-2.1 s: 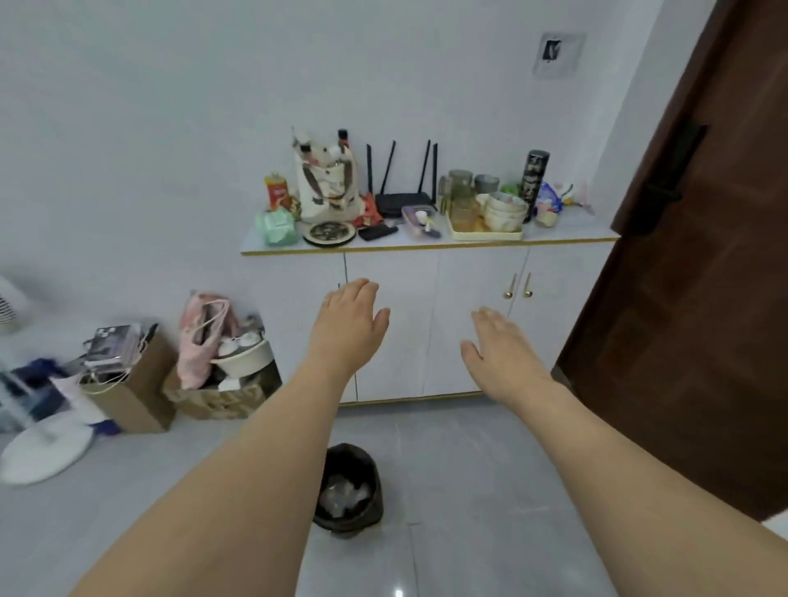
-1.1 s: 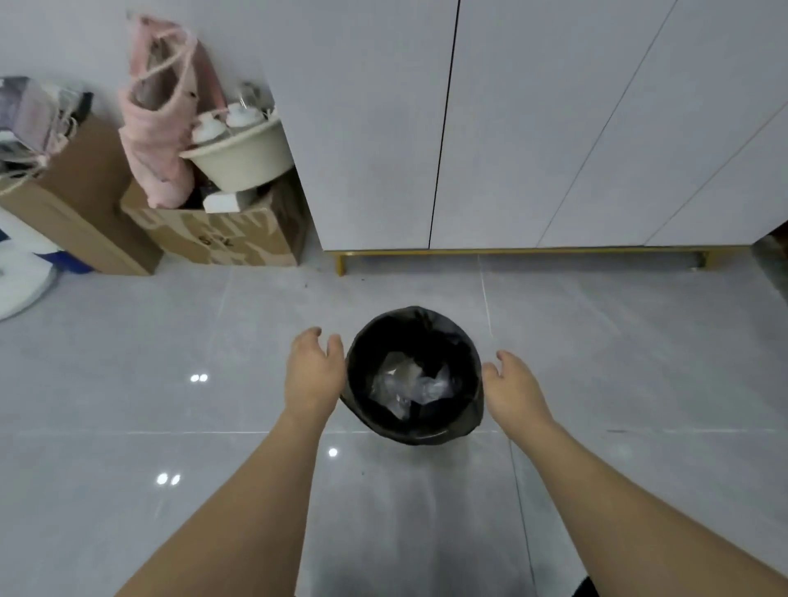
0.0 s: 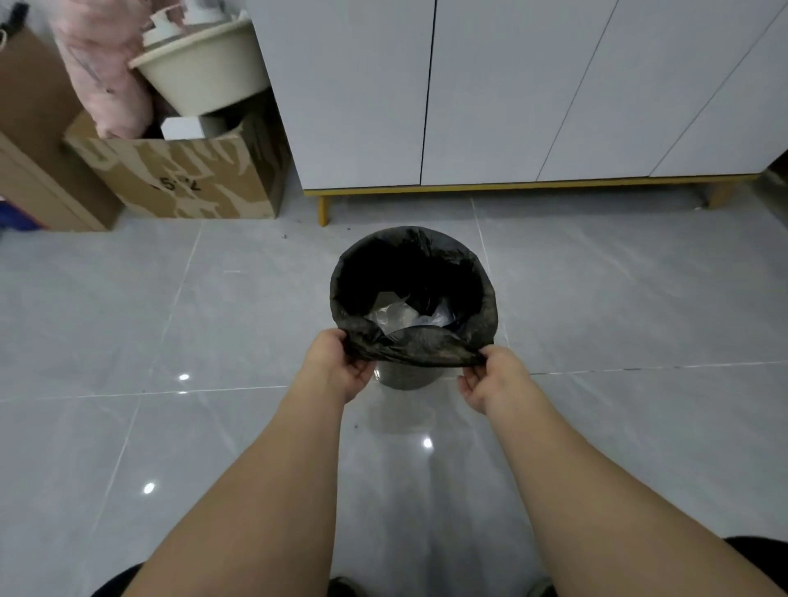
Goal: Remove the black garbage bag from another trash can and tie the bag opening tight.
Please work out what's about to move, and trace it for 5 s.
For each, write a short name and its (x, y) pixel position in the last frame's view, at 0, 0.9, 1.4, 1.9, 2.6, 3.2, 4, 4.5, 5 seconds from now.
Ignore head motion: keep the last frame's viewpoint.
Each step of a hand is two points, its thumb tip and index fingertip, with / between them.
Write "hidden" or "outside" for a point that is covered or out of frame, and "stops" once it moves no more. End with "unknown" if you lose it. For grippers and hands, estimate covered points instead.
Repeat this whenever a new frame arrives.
black garbage bag: (414, 299) (412, 255) (461, 207) (421, 228) (260, 359) (311, 363) (264, 307) (264, 332) (258, 372)
left hand: (352, 338)/(368, 335) (363, 179)/(364, 181) outside outside (255, 408)/(232, 429) (218, 380)/(215, 381) (237, 361)/(173, 281) (203, 355)/(206, 352) (190, 409)/(183, 407)
right hand: (471, 349)/(463, 345) (476, 179)/(474, 183) (626, 15)/(634, 22) outside (271, 264)/(279, 268) (307, 274)/(303, 265) (273, 212)/(276, 220) (278, 266)/(304, 226) (276, 283)/(277, 293)

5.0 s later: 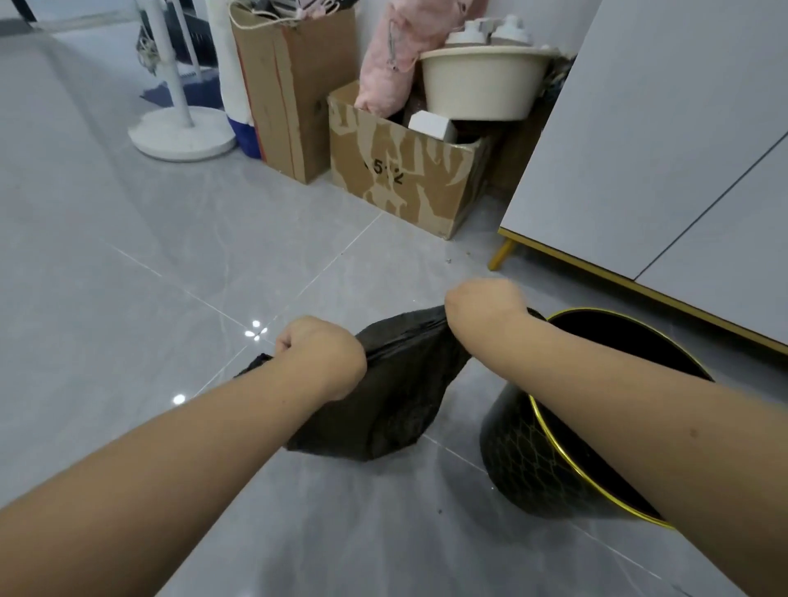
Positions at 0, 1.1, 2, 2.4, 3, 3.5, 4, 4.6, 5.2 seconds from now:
black garbage bag: (388, 388) (376, 354) (382, 394) (384, 397) (412, 379) (418, 430) (411, 409) (410, 409) (387, 443)
left hand: (317, 390)/(311, 382) (280, 333)/(286, 320) (320, 441)/(305, 437) (310, 361)/(314, 391) (377, 414)/(360, 437) (371, 494)/(349, 507) (402, 487)/(391, 494) (333, 407)/(334, 408) (348, 392)/(353, 394)
right hand: (478, 307)/(467, 317) (468, 301)/(458, 312) (466, 392)/(468, 402) (485, 370)/(481, 378) (475, 303)/(458, 308) (447, 342)/(422, 354) (422, 319)/(400, 327) (401, 365)/(397, 358) (350, 463)/(369, 453)

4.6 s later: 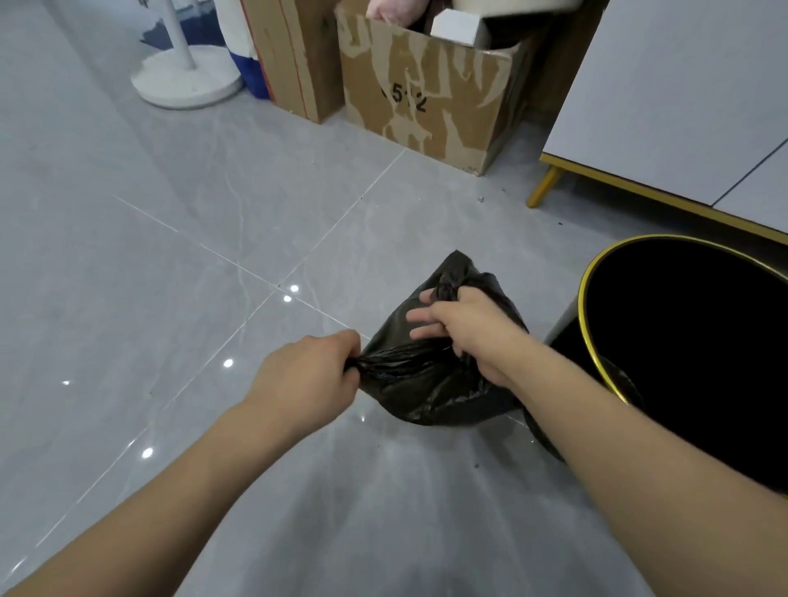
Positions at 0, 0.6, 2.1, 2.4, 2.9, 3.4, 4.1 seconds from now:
black garbage bag: (437, 359) (411, 396) (425, 428) (425, 401) (464, 435) (423, 409) (429, 375)
left hand: (350, 358)/(352, 359) (366, 341)/(371, 343) (442, 379)/(445, 344) (398, 362)/(413, 353) (452, 418)/(450, 402) (369, 347)/(362, 375) (375, 384)/(347, 406)
right hand: (426, 311)/(421, 304) (370, 417)/(392, 407) (470, 371)/(460, 361) (458, 396)/(427, 399) (476, 377)/(461, 391) (455, 400)/(484, 416) (484, 377)/(484, 396)

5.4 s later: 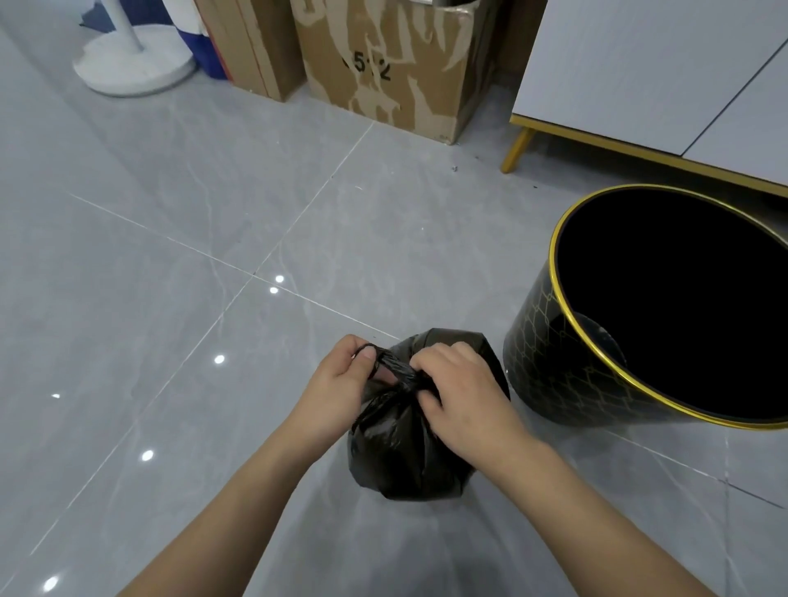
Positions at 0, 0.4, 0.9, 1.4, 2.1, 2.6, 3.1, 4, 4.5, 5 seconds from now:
black garbage bag: (412, 421) (426, 430) (426, 442) (422, 441) (434, 424) (430, 432) (426, 431) (402, 387) (402, 380) (424, 258)
left hand: (369, 350)/(377, 366) (393, 372)/(367, 358) (395, 393)/(397, 387) (396, 384)/(399, 383) (402, 398)/(410, 377) (403, 365)/(397, 380) (391, 366)/(394, 387) (340, 340)/(349, 344) (347, 333)/(363, 329) (317, 158)/(329, 160)
right hand: (427, 393)/(414, 374) (427, 383)/(420, 373) (418, 403)/(427, 409) (434, 387)/(412, 385) (457, 391)/(452, 396) (446, 374)/(443, 372) (441, 371)/(436, 372) (449, 346)/(450, 335) (454, 334)/(447, 335) (515, 210)/(505, 230)

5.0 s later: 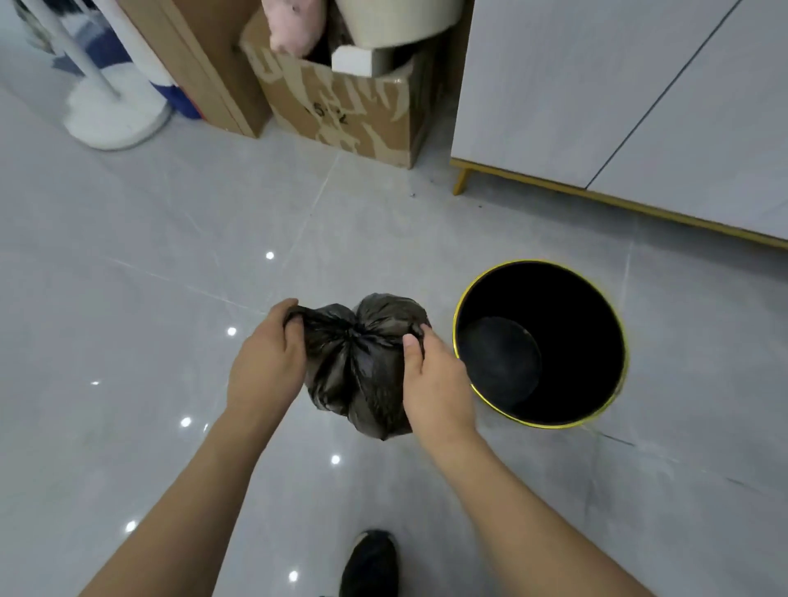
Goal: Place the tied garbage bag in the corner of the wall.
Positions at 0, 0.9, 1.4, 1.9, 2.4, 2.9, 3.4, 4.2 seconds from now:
black garbage bag: (363, 362) hidden hidden hidden hidden hidden outside hidden

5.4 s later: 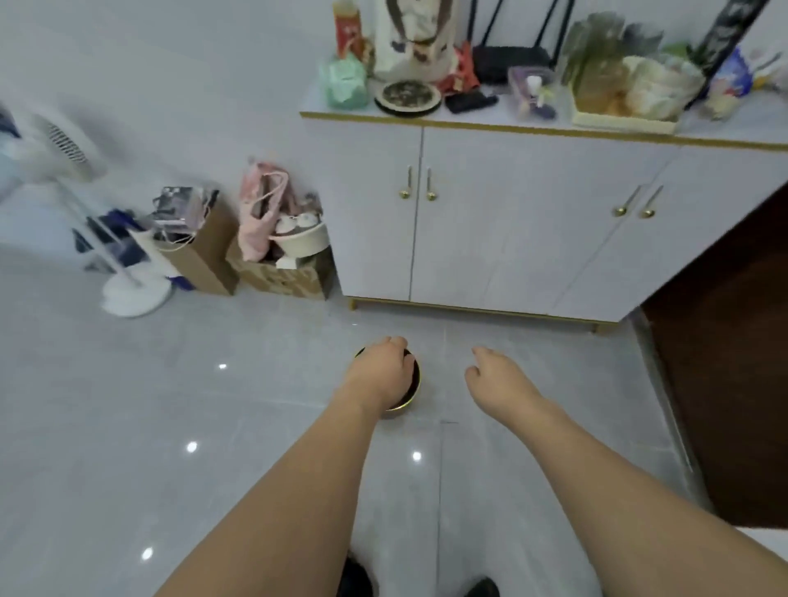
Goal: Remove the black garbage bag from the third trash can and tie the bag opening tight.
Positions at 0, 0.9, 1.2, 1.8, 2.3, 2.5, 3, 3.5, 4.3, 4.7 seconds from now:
left hand: (406, 351)/(401, 352) outside/(5, 361) outside outside outside outside outside outside outside outside
right hand: (476, 362)/(477, 357) (77, 314)/(91, 311) outside outside outside outside outside outside outside outside

